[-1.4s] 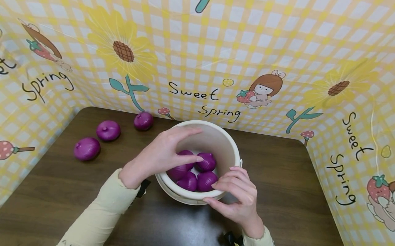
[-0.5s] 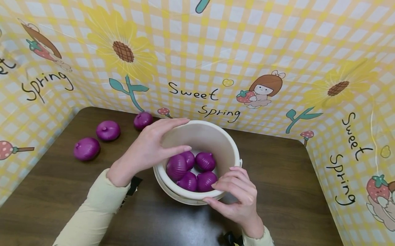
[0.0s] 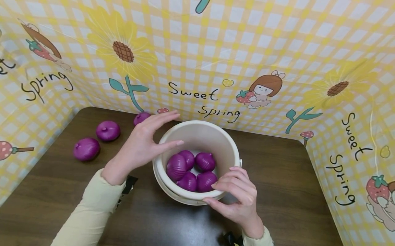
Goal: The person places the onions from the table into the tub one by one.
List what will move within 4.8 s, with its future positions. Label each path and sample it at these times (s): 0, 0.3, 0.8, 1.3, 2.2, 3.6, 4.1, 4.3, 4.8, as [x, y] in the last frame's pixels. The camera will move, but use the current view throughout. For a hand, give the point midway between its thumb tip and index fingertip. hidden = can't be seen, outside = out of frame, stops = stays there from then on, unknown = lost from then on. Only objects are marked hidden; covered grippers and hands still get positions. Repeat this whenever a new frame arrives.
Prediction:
left hand: [174, 130] [167, 124] [156, 119] [147, 117] [141, 117] [141, 118] stops

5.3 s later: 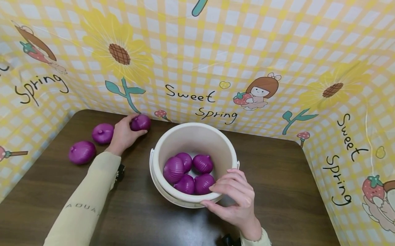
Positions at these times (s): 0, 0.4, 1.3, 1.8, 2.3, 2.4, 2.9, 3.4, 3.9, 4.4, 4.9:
purple onion: [140, 123] [140, 121] [142, 114] [145, 109] [150, 105] [152, 104] [157, 104] [164, 108] [170, 112] [182, 122] [191, 135]
left hand: [137, 123] [137, 120] [139, 114] [142, 109] [146, 106] [148, 106] [152, 107] [158, 112] [164, 116] [175, 125] [186, 137]

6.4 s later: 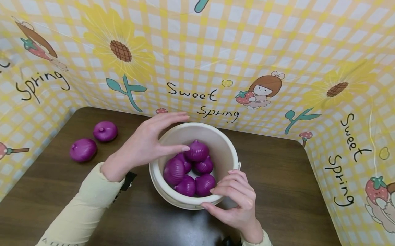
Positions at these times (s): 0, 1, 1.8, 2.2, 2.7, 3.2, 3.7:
left hand: [182, 134] [159, 125] [129, 123] [118, 124] [100, 126] [91, 128] [86, 132]

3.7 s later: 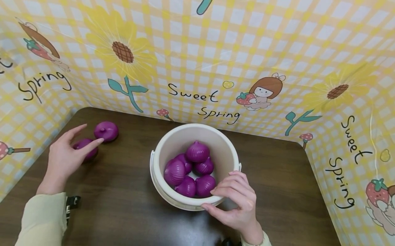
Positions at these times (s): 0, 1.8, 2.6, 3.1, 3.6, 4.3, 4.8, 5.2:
purple onion: [85, 149] [84, 149] [84, 149] [91, 138] [104, 126] [123, 117] [131, 112] [143, 112]
left hand: [88, 133] [82, 145] [82, 145] [89, 135] [103, 124] [123, 116] [131, 113] [142, 113]

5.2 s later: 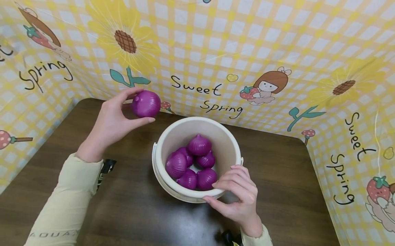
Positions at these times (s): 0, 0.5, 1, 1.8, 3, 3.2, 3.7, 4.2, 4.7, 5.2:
purple onion: [146, 105] [162, 111] [171, 117] [186, 130] [200, 153] [201, 154] [201, 166] stops
left hand: [144, 105] [157, 113] [165, 120] [182, 134] [196, 154] [197, 156] [195, 149] [185, 141] [181, 136] [171, 130]

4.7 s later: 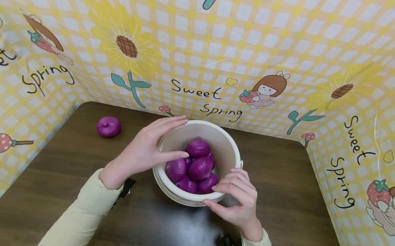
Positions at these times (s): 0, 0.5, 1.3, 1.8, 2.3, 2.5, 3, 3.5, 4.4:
left hand: [180, 139] [171, 132] [148, 118] [135, 112] [119, 108] [115, 109] [111, 112] [106, 118] [105, 124]

